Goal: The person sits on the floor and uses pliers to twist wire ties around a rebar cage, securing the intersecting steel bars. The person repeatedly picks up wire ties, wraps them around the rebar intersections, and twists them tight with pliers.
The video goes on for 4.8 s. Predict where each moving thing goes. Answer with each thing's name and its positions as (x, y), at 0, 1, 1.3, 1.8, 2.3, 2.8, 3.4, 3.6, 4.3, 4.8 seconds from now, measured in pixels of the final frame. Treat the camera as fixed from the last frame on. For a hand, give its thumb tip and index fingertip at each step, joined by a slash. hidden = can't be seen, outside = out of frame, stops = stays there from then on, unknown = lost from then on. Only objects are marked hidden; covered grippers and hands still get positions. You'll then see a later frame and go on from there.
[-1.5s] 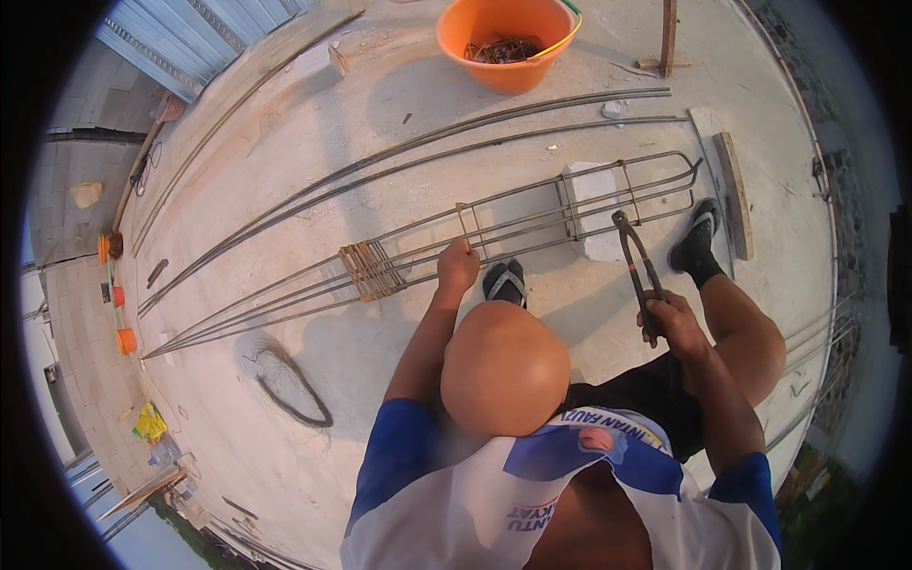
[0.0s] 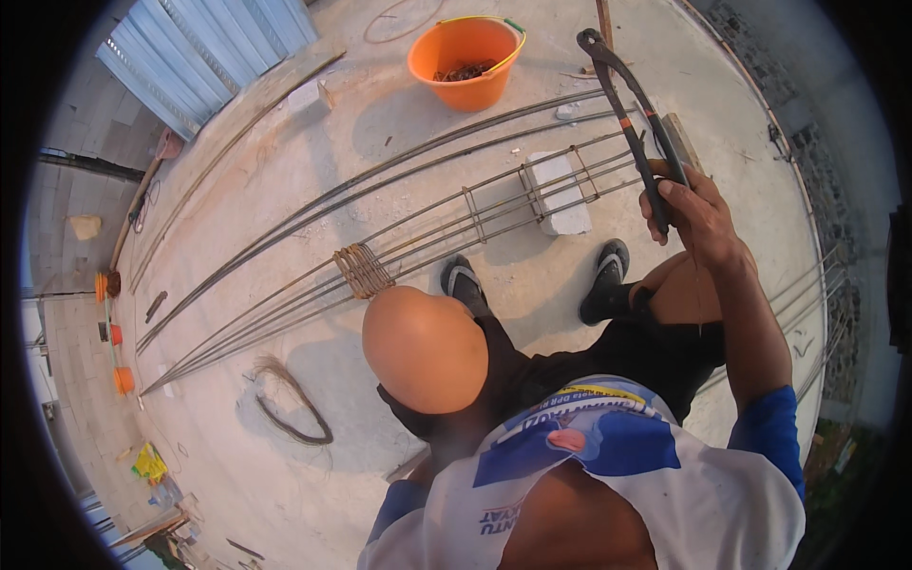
long pliers with black and orange handles: (631, 117) (469, 167) (443, 169) (331, 203) (382, 252) (427, 262) (398, 250) (399, 251) stops
thin piece of tie wire: hidden (463, 153) (439, 150) (326, 185) (428, 196) (506, 176) (479, 209) (479, 212) (479, 188) (456, 169)
left hand: (452, 337)/(449, 342) (430, 383)/(430, 390) (390, 362)/(391, 366) (322, 194)/(336, 185) (389, 234)/(394, 226) (433, 253)/(438, 249) (407, 253)/(389, 250) (408, 256)/(390, 250) (417, 192)/(414, 193) (431, 167)/(450, 173)
right hand: (664, 180)/(643, 170) (493, 187)/(492, 186) (473, 205)/(471, 189) (391, 255)/(379, 216) (472, 207)/(476, 210) (505, 212)/(507, 217) (483, 240)/(488, 237) (486, 240)/(490, 241) (481, 223)/(485, 226) (469, 185)/(469, 176)

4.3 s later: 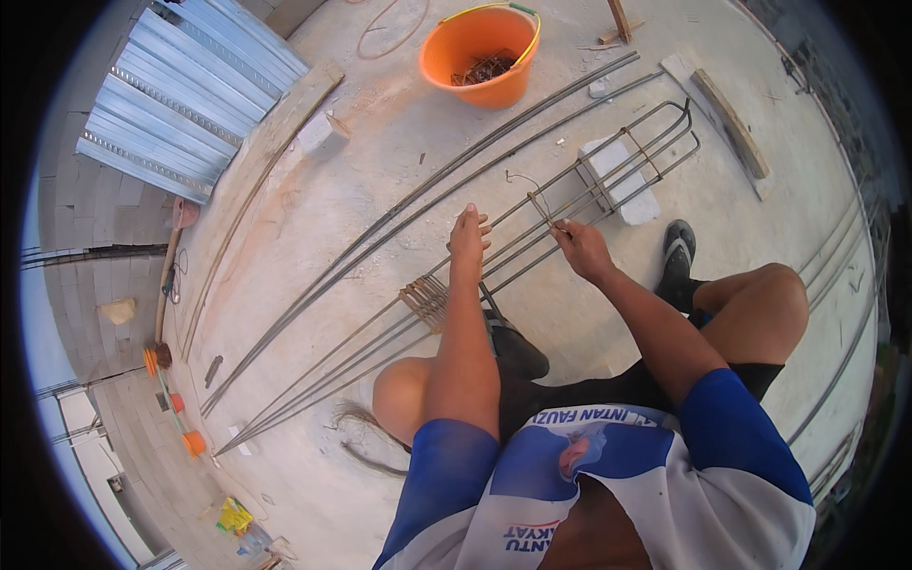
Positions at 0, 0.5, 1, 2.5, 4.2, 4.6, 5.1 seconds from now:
thin piece of tie wire: (542, 195) (537, 193) (563, 224) (599, 254) (566, 252) stops
left hand: (476, 212)/(471, 213) (511, 197)/(529, 197) (534, 214)/(539, 209) (562, 252)/(549, 232) (558, 241)/(551, 238) (556, 231)/(554, 234) (561, 240)/(559, 241)
right hand: (554, 233)/(556, 233) (555, 208)/(549, 196) (596, 242)/(586, 238) (621, 264)/(610, 260) (570, 251)/(567, 252) (563, 255)/(569, 250) (564, 253)/(567, 257)

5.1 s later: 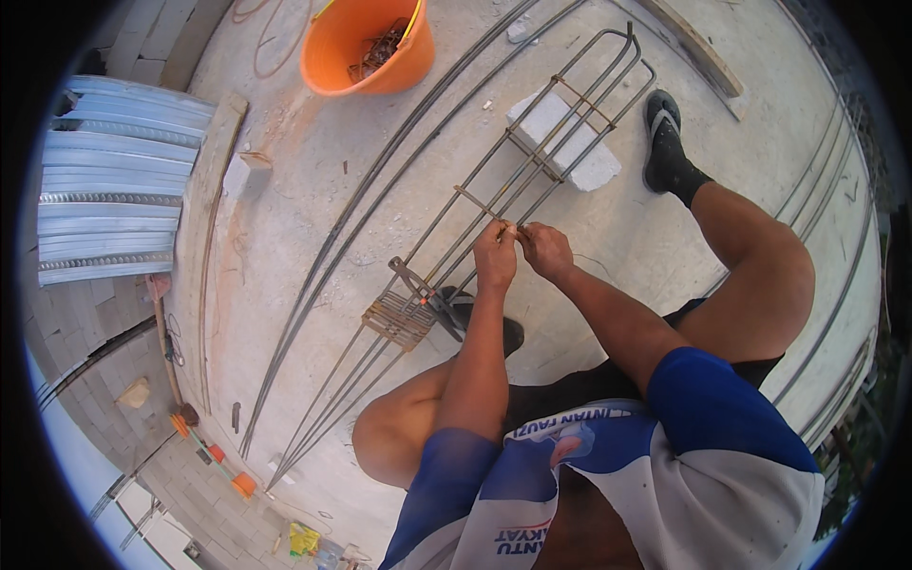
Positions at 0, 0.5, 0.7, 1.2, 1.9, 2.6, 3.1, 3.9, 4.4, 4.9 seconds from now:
thin piece of tie wire: (519, 234) (516, 236) (517, 237) (569, 235) (581, 238) (583, 240) (515, 247) (517, 238) (518, 239) (530, 239)
left hand: (509, 227)/(508, 226) (507, 244)/(505, 239) (504, 249)/(502, 245) (511, 244)/(503, 247) (507, 236)/(510, 239) (501, 232)/(500, 235) (505, 239)/(511, 235) (515, 229)/(517, 230) (514, 231)/(514, 235) (520, 227)/(521, 232)
right hand: (518, 234)/(523, 236) (515, 234)/(523, 238) (520, 234)/(522, 236) (524, 238)/(520, 236) (527, 240)/(528, 240) (522, 239)/(529, 241) (511, 249)/(522, 238) (521, 236)/(526, 239) (522, 237)/(530, 239) (538, 245)/(547, 245)

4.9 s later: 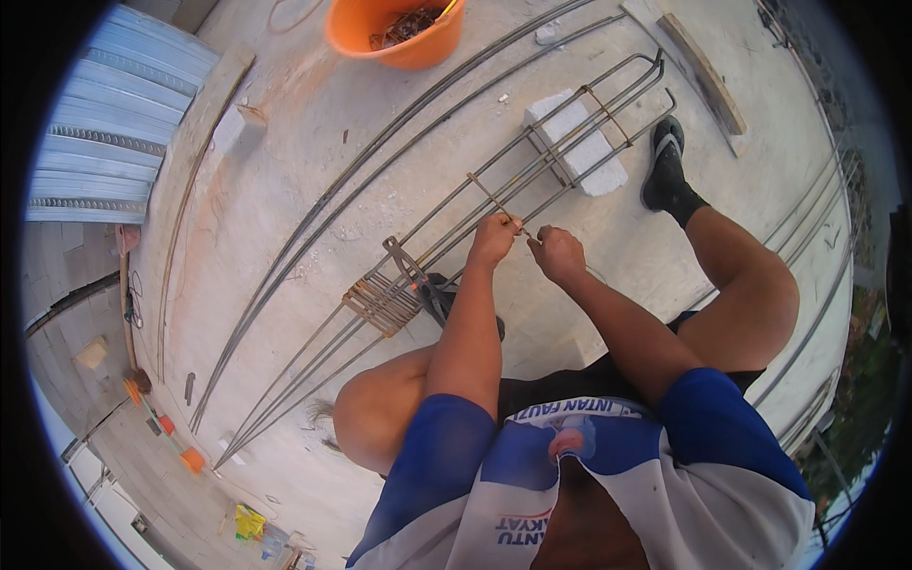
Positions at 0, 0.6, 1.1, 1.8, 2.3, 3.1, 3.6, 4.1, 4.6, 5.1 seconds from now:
long pliers with black and orange handles: (413, 275) (413, 275) (413, 275) (413, 271) (498, 198) (577, 238) (569, 241) (565, 263) (556, 271) (567, 243)
thin piece of tie wire: (530, 235) (539, 231) (528, 230) (575, 275) (575, 275) (573, 247) (569, 251) (565, 219) (577, 248) (561, 237)
left hand: (519, 222)/(518, 228) (523, 219)/(519, 228) (524, 217)/(519, 221) (426, 266)/(402, 266) (511, 193)/(494, 177) (528, 209)/(519, 217) stops
right hand: (535, 242)/(542, 244) (543, 232)/(552, 236) (527, 241)/(532, 241) (594, 187)/(595, 165) (525, 218)/(533, 202) (603, 253)/(588, 218) (586, 252)/(583, 222) (571, 275)/(579, 272) (562, 303)/(573, 291) (603, 258)/(596, 225)

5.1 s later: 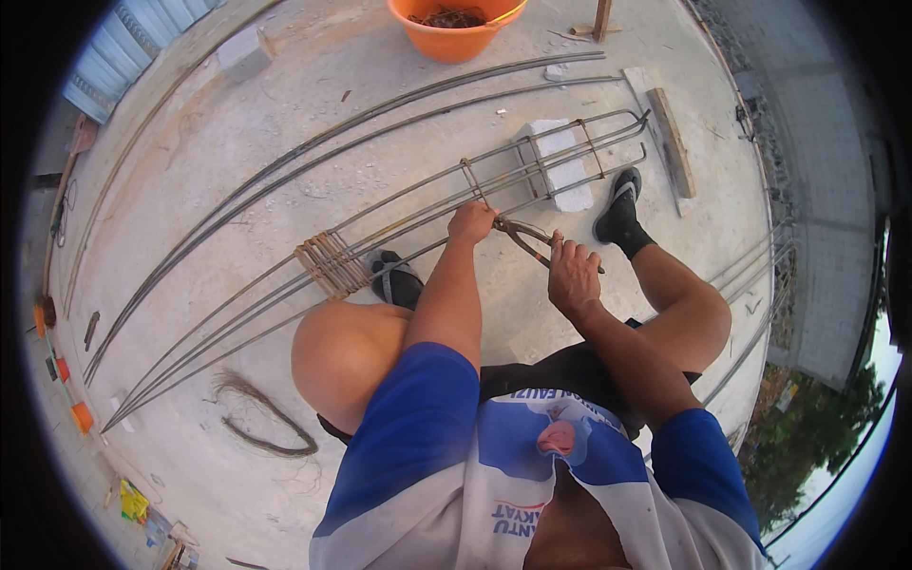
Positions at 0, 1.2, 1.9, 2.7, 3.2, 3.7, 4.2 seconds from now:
long pliers with black and orange handles: (539, 241) (533, 237) (520, 263) (537, 231) (537, 226) (530, 254) (528, 259)
thin piece of tie wire: (527, 239) (521, 244) (501, 262) (528, 244) stops
left hand: (497, 212)/(491, 220) (496, 214)/(489, 227) (497, 215)/(488, 222) (499, 214)/(491, 221) (498, 216)/(490, 224) (498, 215)/(489, 222) (499, 239)/(500, 214)
right hand: (562, 264)/(561, 235) (555, 255)/(562, 251) (517, 294)/(523, 302) (566, 237)/(567, 228) (568, 225)/(568, 220) (537, 278)/(551, 286) (524, 272)/(532, 291)

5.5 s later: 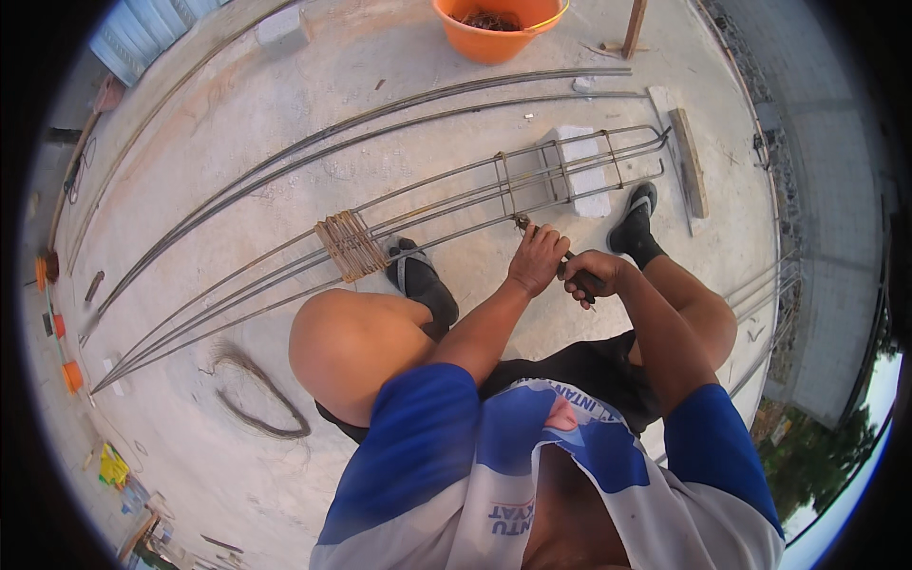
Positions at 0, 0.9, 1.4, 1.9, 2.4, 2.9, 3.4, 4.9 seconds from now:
long pliers with black and orange handles: (556, 254) (553, 259) (544, 268) (580, 200) (612, 151) stops
thin piece of tie wire: hidden hidden (510, 256) (487, 268) (542, 189) (567, 139) (580, 139) (536, 185)
left hand: (561, 261)/(561, 245) (547, 263)/(557, 252) (515, 241)/(513, 243) (494, 211)/(495, 217) (539, 181)/(543, 175) (553, 139)/(544, 140) (551, 132)/(536, 138) (488, 163)/(483, 166)
right hand: (564, 273)/(564, 281) (558, 288)/(572, 273) (541, 297)/(524, 300) (577, 243)/(588, 209) (543, 204)/(533, 197) (587, 166)/(574, 164) (616, 173)/(605, 171) (594, 206)/(580, 200)

